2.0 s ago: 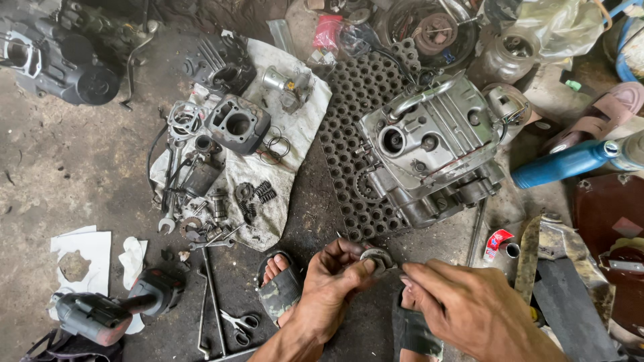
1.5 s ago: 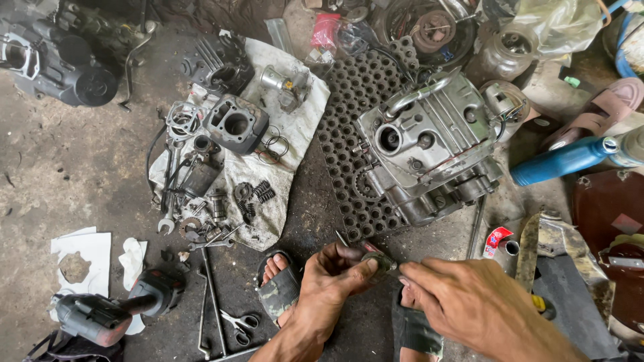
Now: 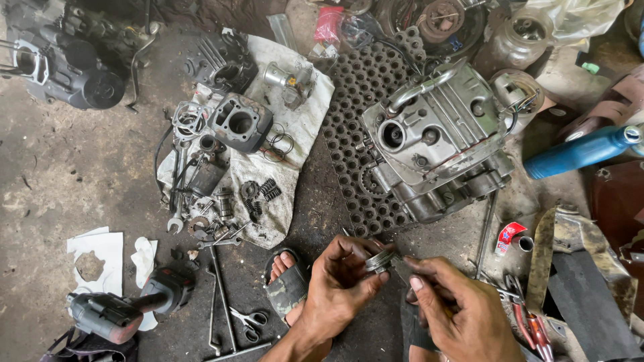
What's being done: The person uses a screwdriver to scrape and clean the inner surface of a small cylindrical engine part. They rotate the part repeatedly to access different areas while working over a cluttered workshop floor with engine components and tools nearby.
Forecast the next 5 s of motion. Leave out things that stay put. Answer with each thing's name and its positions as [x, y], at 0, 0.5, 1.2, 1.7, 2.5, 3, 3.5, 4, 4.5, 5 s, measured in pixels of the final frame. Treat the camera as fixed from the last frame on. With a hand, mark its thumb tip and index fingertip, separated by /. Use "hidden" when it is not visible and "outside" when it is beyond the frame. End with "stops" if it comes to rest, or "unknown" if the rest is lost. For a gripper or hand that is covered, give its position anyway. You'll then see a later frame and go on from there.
yellow-handled scraping blade tool: [423, 283] [425, 295] [418, 301] [421, 299] [421, 305] [413, 294] [406, 296] [406, 288] [406, 288] [411, 288]
right hand: [414, 285]/[408, 265] [407, 288]/[401, 269] [401, 290]/[391, 271] [407, 283]/[398, 266] [403, 291]/[393, 273] [407, 286]/[393, 272] [400, 287]/[386, 269] [404, 284]/[392, 269] [404, 280]/[393, 269] [407, 280]/[395, 264]

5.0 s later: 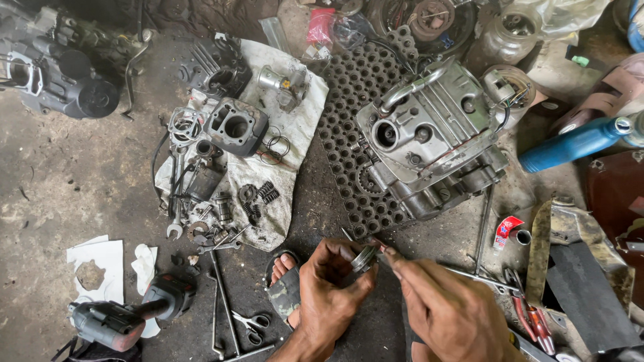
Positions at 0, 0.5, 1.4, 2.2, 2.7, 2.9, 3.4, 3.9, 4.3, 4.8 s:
small grooved metal piston: [363, 258] [365, 255] [365, 255] [365, 255] [365, 254] [363, 257] [363, 256] [363, 254] [358, 244] [374, 258]
yellow-handled scraping blade tool: [408, 285] [418, 286] [413, 288] [403, 294] [405, 285] [405, 286] [409, 287] [420, 290] [423, 289] [429, 285]
left hand: [375, 270]/[355, 265] [378, 268]/[361, 257] [375, 268]/[360, 260] [376, 268]/[360, 264] [375, 264]/[359, 260] [373, 268]/[358, 264] [373, 267]/[358, 263] [383, 271]/[356, 256] [368, 256]/[349, 240] [387, 271]/[376, 248]
right hand: [403, 277]/[391, 262] [404, 276]/[393, 257] [403, 282]/[393, 267] [394, 283]/[381, 267] [400, 280]/[391, 268] [404, 279]/[388, 267] [401, 278]/[389, 260] [396, 286]/[390, 257] [408, 292]/[392, 274] [415, 278]/[397, 256]

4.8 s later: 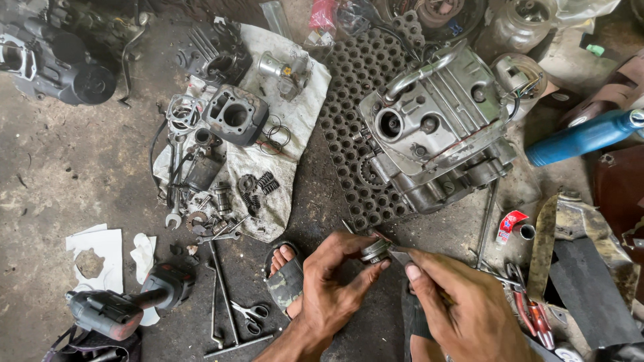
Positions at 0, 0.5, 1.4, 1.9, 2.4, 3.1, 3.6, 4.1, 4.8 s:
yellow-handled scraping blade tool: [430, 281] [432, 282] [426, 286] stops
left hand: [387, 265]/[376, 241] [388, 272]/[370, 257] stops
right hand: [415, 274]/[397, 250] [408, 272]/[393, 252] [399, 275]/[385, 246] stops

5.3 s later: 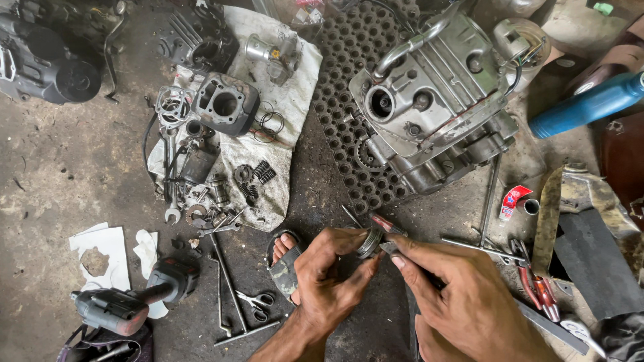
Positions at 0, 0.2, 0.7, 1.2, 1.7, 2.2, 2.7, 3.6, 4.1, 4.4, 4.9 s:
left hand: [378, 260]/[365, 244] [380, 257]/[365, 245] [382, 257]/[365, 248] [379, 254]/[363, 242] [382, 253]/[366, 241] [380, 258]/[363, 247] [381, 256]/[371, 234] [381, 256]/[375, 224] [380, 250]/[365, 219] stops
right hand: [399, 265]/[386, 241] [399, 265]/[382, 237] [399, 264]/[387, 237] [395, 262]/[386, 237] [396, 260]/[386, 234] [402, 263]/[388, 233] [412, 259]/[395, 233] [404, 264]/[396, 237] [397, 257]/[403, 254] [390, 262]/[388, 255] [386, 263]/[383, 252]

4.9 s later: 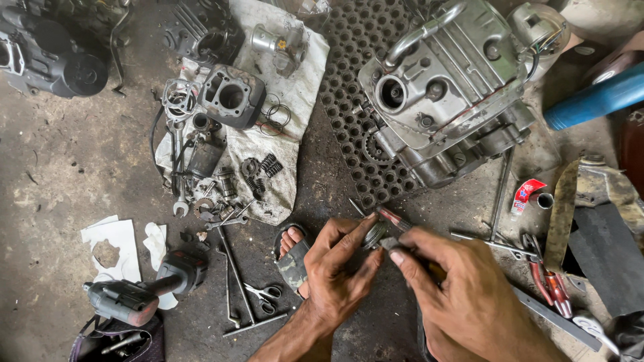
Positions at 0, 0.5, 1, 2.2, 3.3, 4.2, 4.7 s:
small grooved metal piston: [373, 236] [376, 234] [377, 232] [375, 234] [374, 259] [400, 263] [366, 223]
yellow-handled scraping blade tool: [431, 267] [426, 269] [428, 267] [429, 263] [430, 250] [436, 262] [430, 253]
left hand: [382, 248]/[369, 216] [382, 248]/[372, 216] [383, 246]/[373, 214] [384, 244]/[372, 214] [385, 274]/[373, 245] [405, 285]/[406, 251] [368, 236]/[367, 211]
right hand: [394, 258]/[391, 246] [392, 259]/[393, 245] [395, 255]/[394, 250] [398, 253]/[400, 251] [408, 245]/[410, 248] [415, 264]/[436, 183] [409, 247]/[437, 181]

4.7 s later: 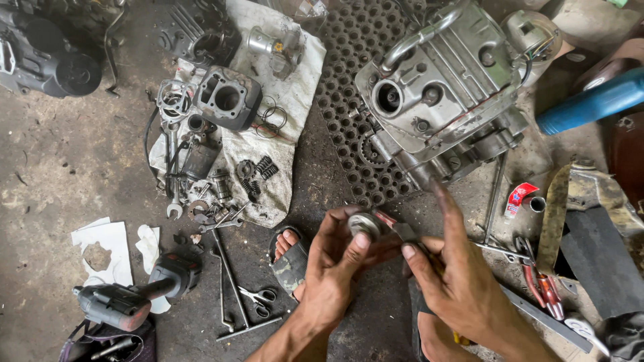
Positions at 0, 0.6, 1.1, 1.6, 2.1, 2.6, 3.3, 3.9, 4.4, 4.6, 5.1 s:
small grooved metal piston: [364, 226] [369, 241] [373, 242] [381, 247] [382, 249] [378, 243] [378, 241] [376, 239] [376, 238] [375, 238] [389, 253]
yellow-handled scraping blade tool: [428, 256] [436, 273] [431, 274] [455, 261] [473, 246] [426, 286] [428, 280] [431, 277] [433, 277] [433, 277] [434, 293]
left hand: [366, 239]/[365, 214] [377, 251]/[366, 238] [384, 255]/[372, 238] [391, 264]/[399, 232] [390, 266]/[389, 235] [383, 258]/[382, 227] [385, 257]/[379, 224] [386, 256]/[378, 224] [382, 252]/[373, 222] [379, 251]/[369, 218] [401, 286]/[385, 233]
right hand: [407, 251]/[435, 184] [413, 264]/[404, 243] [408, 261]/[398, 242] [421, 262]/[416, 247] [442, 239]/[445, 220] [412, 262]/[410, 255] [399, 273]/[398, 263] [400, 273]/[399, 262] [406, 274]/[404, 263] [408, 276]/[403, 265] [420, 256]/[423, 249]

